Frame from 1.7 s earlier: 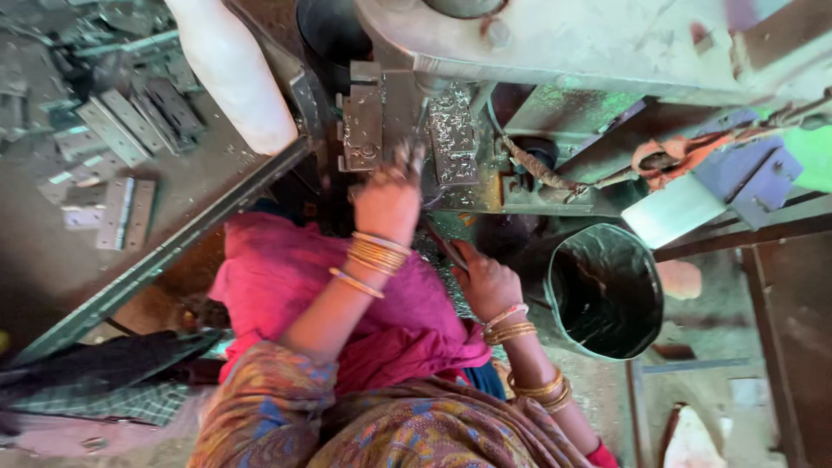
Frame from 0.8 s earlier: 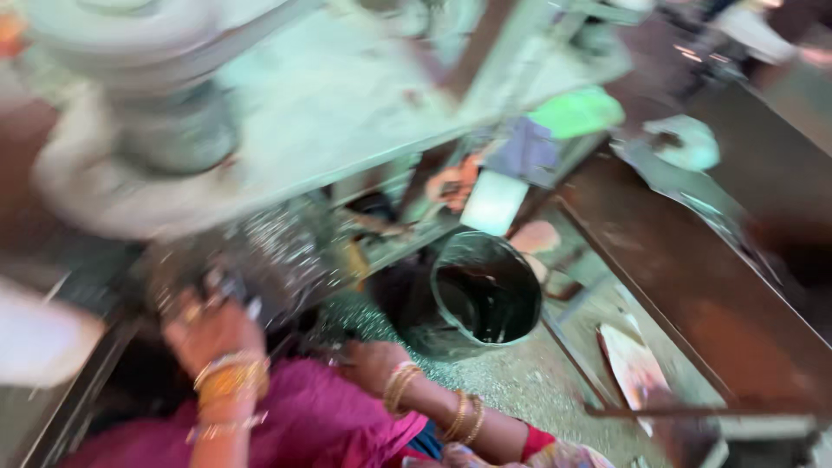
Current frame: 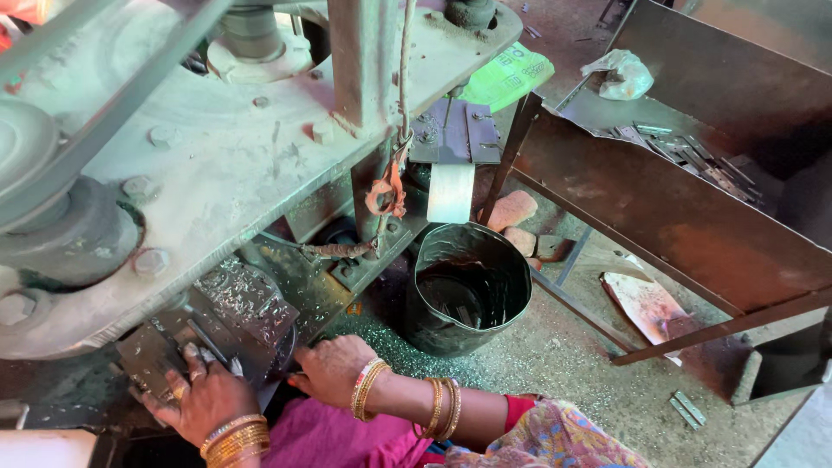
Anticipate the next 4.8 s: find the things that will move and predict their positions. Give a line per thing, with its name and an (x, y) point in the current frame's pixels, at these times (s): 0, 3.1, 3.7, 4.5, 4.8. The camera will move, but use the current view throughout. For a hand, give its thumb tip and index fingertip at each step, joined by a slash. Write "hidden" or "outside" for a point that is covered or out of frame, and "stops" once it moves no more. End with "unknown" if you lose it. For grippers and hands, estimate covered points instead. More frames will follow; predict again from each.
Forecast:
metal pipe lever handle: (289, 365) (254, 418) (360, 383) (360, 377) (331, 361)
steel butt hinge: (195, 348) (204, 343) (211, 332) (191, 313) (200, 316)
left hand: (219, 367)/(207, 353) (246, 352)/(231, 351) (248, 352)/(229, 342) (231, 328)/(216, 315) (248, 328)/(216, 326)
right hand: (290, 380)/(311, 363) (463, 377)/(499, 280) (374, 392)/(386, 375) (371, 380)/(381, 362) (352, 361)/(357, 341)

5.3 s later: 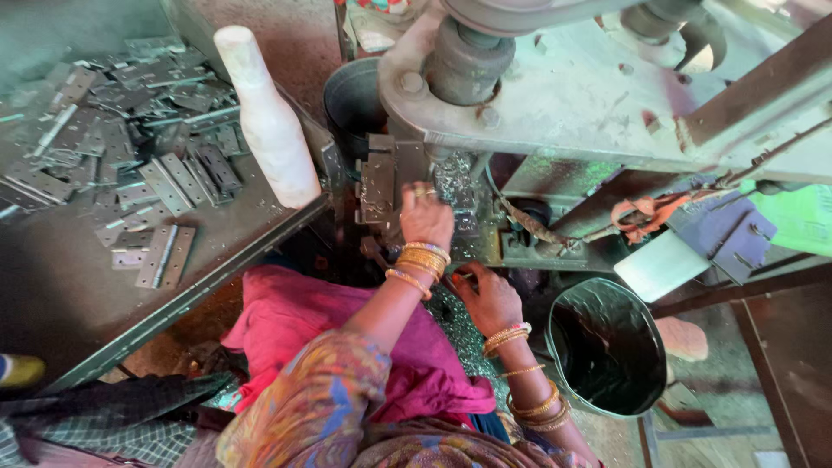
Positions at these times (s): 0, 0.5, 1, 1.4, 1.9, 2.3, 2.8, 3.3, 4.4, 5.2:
metal pipe lever handle: (450, 282) (442, 272) (448, 294) (448, 292) (449, 316) (449, 314) (468, 285) (451, 271) (450, 292) (447, 297)
steel butt hinge: (419, 190) (406, 197) (406, 199) (409, 189) (405, 178) (411, 168) (415, 168) (415, 168) (415, 168) hidden
steel butt hinge: (165, 257) (165, 257) (165, 257) (165, 257) (165, 257) (165, 257) (170, 250) (264, 237) (403, 204) (401, 195)
left hand: (433, 209)/(428, 205) (417, 225)/(410, 220) (417, 232)/(409, 227) (418, 222)/(412, 219) (411, 211)/(407, 203) (418, 204)/(413, 192) (223, 230)/(184, 215) (271, 233)/(264, 226) (411, 226)/(405, 218) (404, 216)/(402, 201)
right hand: (458, 279)/(463, 274) (449, 284)/(466, 272) (455, 322)/(470, 326) (451, 323)/(463, 323) (448, 324)/(460, 327) (452, 320)/(466, 326) (489, 256)/(492, 256) (473, 260)/(486, 262) (451, 311)/(470, 311) (446, 321)/(463, 325)

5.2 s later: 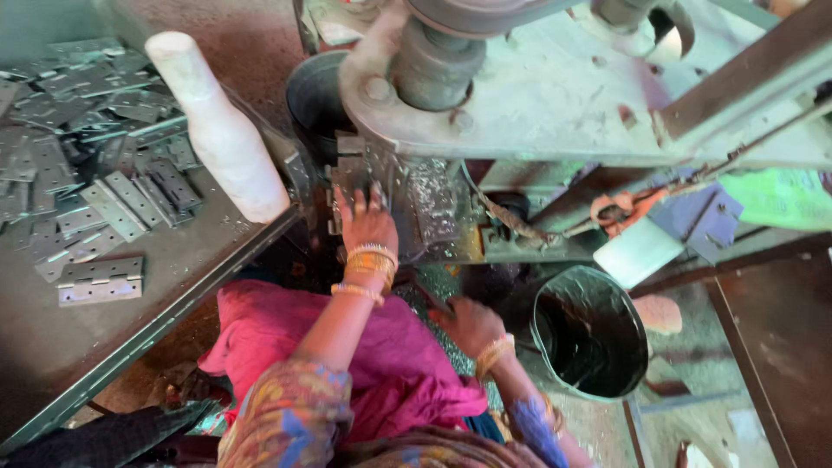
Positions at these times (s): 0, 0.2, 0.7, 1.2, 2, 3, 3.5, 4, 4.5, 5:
metal pipe lever handle: (430, 298) (431, 322) (402, 307) (393, 286) (425, 311) (423, 288) (420, 285) (428, 295) (428, 306) (425, 300)
steel butt hinge: (376, 199) (367, 201) (353, 195) (356, 174) (371, 184) (393, 218) (385, 227) (385, 229) (380, 207) (377, 206)
left hand: (380, 218)/(378, 203) (379, 216)/(376, 198) (377, 209)/(370, 182) (368, 196)/(363, 168) (373, 203)/(374, 188) (393, 237)/(389, 211) (383, 240)/(375, 228) (398, 253)/(379, 226) (385, 237)/(380, 228) (390, 228)/(381, 215)
right hand: (431, 321)/(449, 323) (425, 324)/(443, 329) (407, 346)/(413, 343) (394, 305)/(410, 319) (421, 328)/(438, 332) (435, 287)/(445, 282) (429, 298)/(442, 295) (426, 305)/(442, 297) (430, 323)/(447, 323) (429, 319)/(449, 323)

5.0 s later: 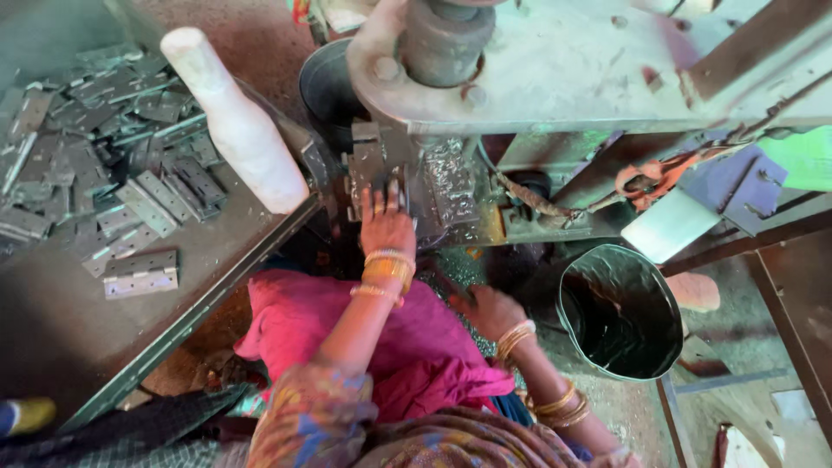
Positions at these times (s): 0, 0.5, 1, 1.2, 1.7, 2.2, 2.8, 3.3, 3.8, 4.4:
metal pipe lever handle: (447, 285) (448, 275) (456, 295) (463, 299) (470, 255) (460, 252) (454, 266) (458, 299) (454, 298) (452, 285)
steel butt hinge: (395, 192) (395, 170) (399, 158) (391, 157) (404, 154) (404, 154) (404, 154) (404, 154) hidden hidden
steel butt hinge: (155, 204) (155, 204) (155, 204) (155, 204) (154, 188) (172, 236) (413, 214) (404, 196) (400, 195) (396, 170)
left hand: (409, 215)/(399, 202) (406, 202)/(397, 191) (411, 193)/(403, 178) (411, 200)/(407, 179) (199, 182)/(177, 177) (189, 251)/(163, 245) (424, 238)/(425, 219) (421, 221)/(404, 203) (410, 216)/(401, 202) (404, 201)/(398, 186)
right hand: (453, 304)/(473, 307) (457, 301)/(476, 300) (457, 304)/(472, 293) (459, 312)/(474, 310) (488, 239)/(497, 241) (483, 244)/(491, 246) (469, 271)/(481, 268) (460, 314)/(479, 312) (457, 310)/(473, 311) (458, 311)/(467, 307)

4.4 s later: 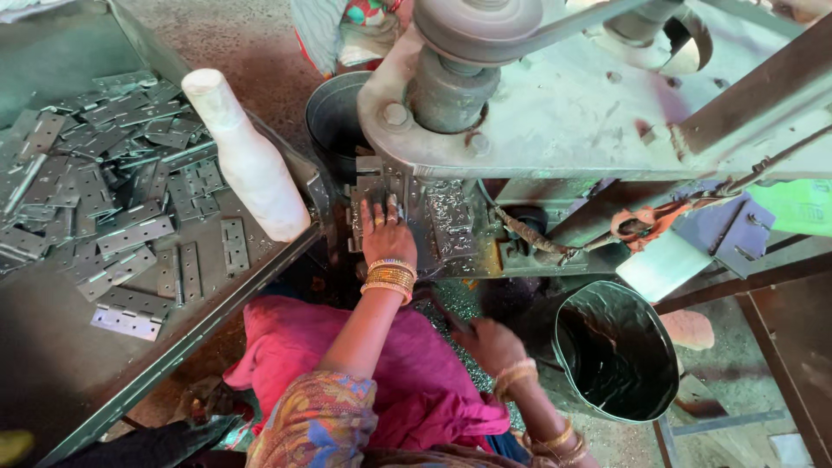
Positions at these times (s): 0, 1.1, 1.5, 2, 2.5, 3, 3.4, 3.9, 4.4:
metal pipe lever handle: (449, 316) (451, 325) (444, 301) (443, 300) (452, 318) (451, 309) (448, 309) (449, 308) (461, 304)
steel butt hinge: (397, 202) (398, 190) (414, 238) (405, 247) (402, 225) (403, 213) (399, 200) (401, 187) (404, 186)
left hand: (403, 232)/(398, 216) (404, 213)/(398, 203) (414, 258)/(410, 240) (409, 263)/(403, 245) (404, 249)/(398, 241) (410, 239)/(405, 232) (405, 231)/(400, 225) (408, 219)/(402, 208) (296, 253)/(279, 241)
right hand: (454, 343)/(463, 339) (449, 342)/(467, 342) (453, 298)/(464, 291) (448, 316)/(464, 304) (457, 335)/(473, 325) (455, 333)/(472, 335) (457, 335)/(475, 339) (460, 332)/(478, 336) (480, 290)/(488, 284)

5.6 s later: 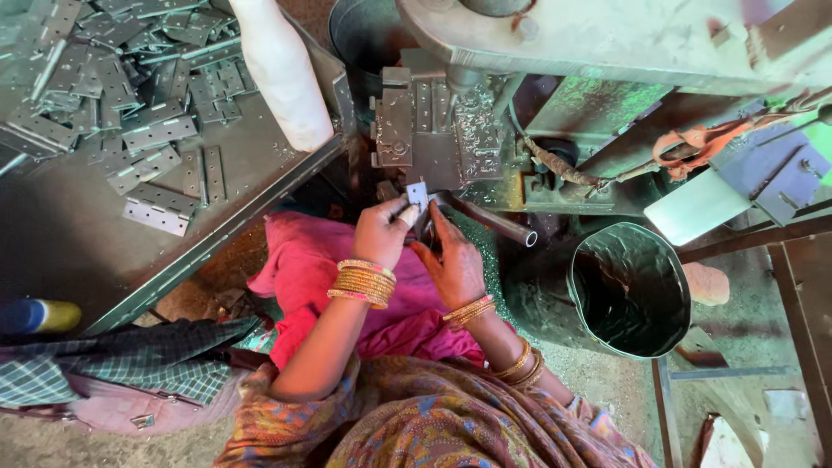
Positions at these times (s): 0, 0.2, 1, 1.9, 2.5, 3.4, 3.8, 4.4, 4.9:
metal pipe lever handle: (494, 221) (494, 221) (464, 231) (468, 257) (462, 258) (468, 254) (464, 230) (471, 232) (462, 231)
dark steel hinge: (417, 208) (418, 219) (424, 148) (429, 146) (422, 141) (423, 116) (451, 173) (441, 163) (424, 145)
left hand: (414, 210)/(412, 202) (409, 211)/(408, 204) (439, 169)/(427, 167) (435, 180)/(423, 171) (426, 164)/(422, 161) (421, 148)/(422, 129) (439, 185)/(442, 168) (454, 191)/(454, 159) (427, 177)/(420, 171)
right hand: (416, 247)/(437, 202) (428, 232)/(418, 214) (471, 253)/(485, 246) (466, 267)/(478, 275) (462, 270)/(480, 277) (467, 271)/(484, 272) (476, 225)/(486, 222) (472, 232)/(485, 226) (470, 248)/(483, 237)

